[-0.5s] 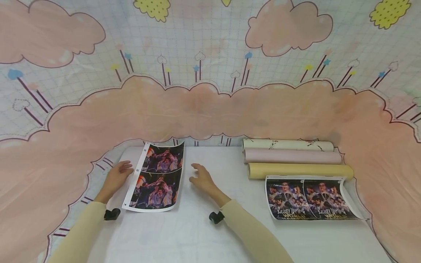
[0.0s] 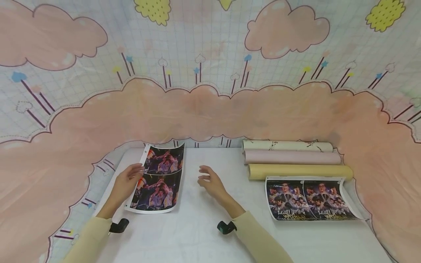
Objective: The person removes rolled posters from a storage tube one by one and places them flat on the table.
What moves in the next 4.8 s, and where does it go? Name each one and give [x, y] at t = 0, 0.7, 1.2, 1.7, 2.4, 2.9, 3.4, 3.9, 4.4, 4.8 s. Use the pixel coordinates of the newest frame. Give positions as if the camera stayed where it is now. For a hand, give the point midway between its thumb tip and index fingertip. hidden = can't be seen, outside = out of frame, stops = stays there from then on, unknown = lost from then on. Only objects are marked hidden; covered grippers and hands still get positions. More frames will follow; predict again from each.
left hand: [138, 168] [165, 175] [179, 178] [197, 175] [213, 168] [224, 155] [228, 146] [233, 148] [237, 147] [240, 147]
right hand: [195, 173] [215, 180] [232, 186] [247, 181] [271, 164] [280, 151] [277, 144] [273, 143] [268, 145] [268, 145]

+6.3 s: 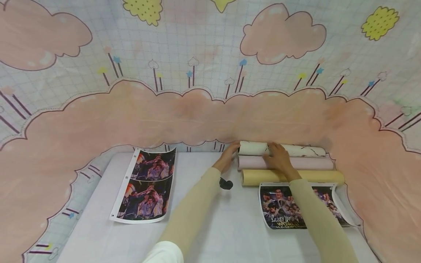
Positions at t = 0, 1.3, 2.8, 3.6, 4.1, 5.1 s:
white tube with branch pattern: [282, 150] [289, 147] [290, 165] [277, 179] [269, 192] [259, 196]
left hand: [235, 143] [246, 134] [224, 163] [206, 177] [196, 186] [191, 189]
right hand: [261, 149] [271, 145] [260, 163] [246, 177] [235, 190] [225, 195]

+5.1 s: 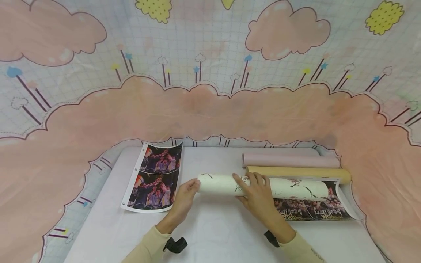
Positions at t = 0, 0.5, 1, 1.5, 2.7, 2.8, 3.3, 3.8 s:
white tube with branch pattern: [263, 187] [263, 188] [263, 188] [267, 187] [266, 188] [266, 189] [272, 190] [272, 190]
left hand: [197, 181] [197, 183] [199, 186] [198, 184] [199, 184] [199, 184] [187, 181] [189, 181]
right hand: [230, 186] [233, 188] [233, 188] [237, 187] [235, 189] [235, 190] [240, 189] [239, 189]

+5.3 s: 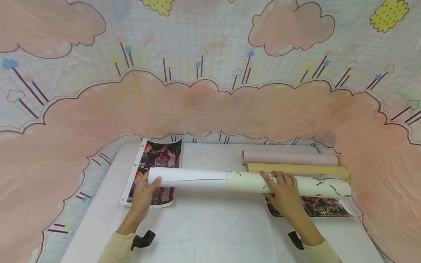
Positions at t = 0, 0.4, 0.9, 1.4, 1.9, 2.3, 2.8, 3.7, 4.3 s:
white tube with branch pattern: [289, 185] [295, 185] [300, 187] [310, 179] [310, 159] [307, 146] [297, 141] [288, 143] [288, 144]
purple team photo poster with white back: [188, 178] [187, 179] [184, 178] [179, 174] [180, 174] [180, 174] [182, 175] [178, 175] [177, 175]
left hand: [156, 173] [149, 173] [138, 176] [136, 177] [138, 177] [138, 178] [139, 178] [135, 178] [135, 179]
right hand: [257, 184] [263, 184] [269, 183] [277, 176] [281, 157] [278, 144] [271, 140] [268, 140] [267, 141]

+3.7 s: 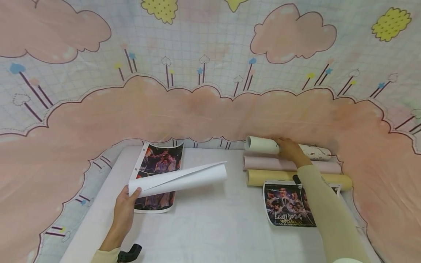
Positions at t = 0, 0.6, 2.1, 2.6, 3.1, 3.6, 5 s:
purple team photo poster with white back: [178, 180] [177, 180] [198, 182] [206, 182] [212, 188] [211, 193] [218, 190]
left hand: [135, 182] [135, 183] [154, 180] [168, 177] [177, 178] [178, 179] [173, 169]
right hand: [269, 146] [268, 147] [260, 158] [241, 176] [232, 188] [228, 195] [239, 183]

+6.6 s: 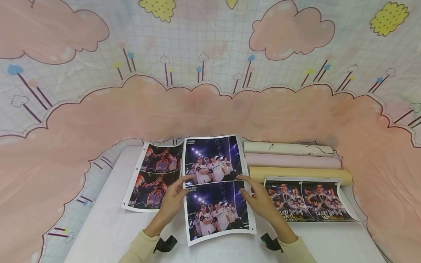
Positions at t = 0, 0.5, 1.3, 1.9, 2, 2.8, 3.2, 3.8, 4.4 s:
purple team photo poster with white back: [215, 183] [219, 183] [222, 181] [218, 184] [216, 183] [212, 176] [210, 172] stops
left hand: [187, 183] [190, 184] [187, 181] [184, 180] [182, 179] [181, 170] [180, 168] [180, 169] [185, 170]
right hand: [234, 183] [238, 179] [245, 178] [241, 179] [240, 179] [236, 173] [232, 171] stops

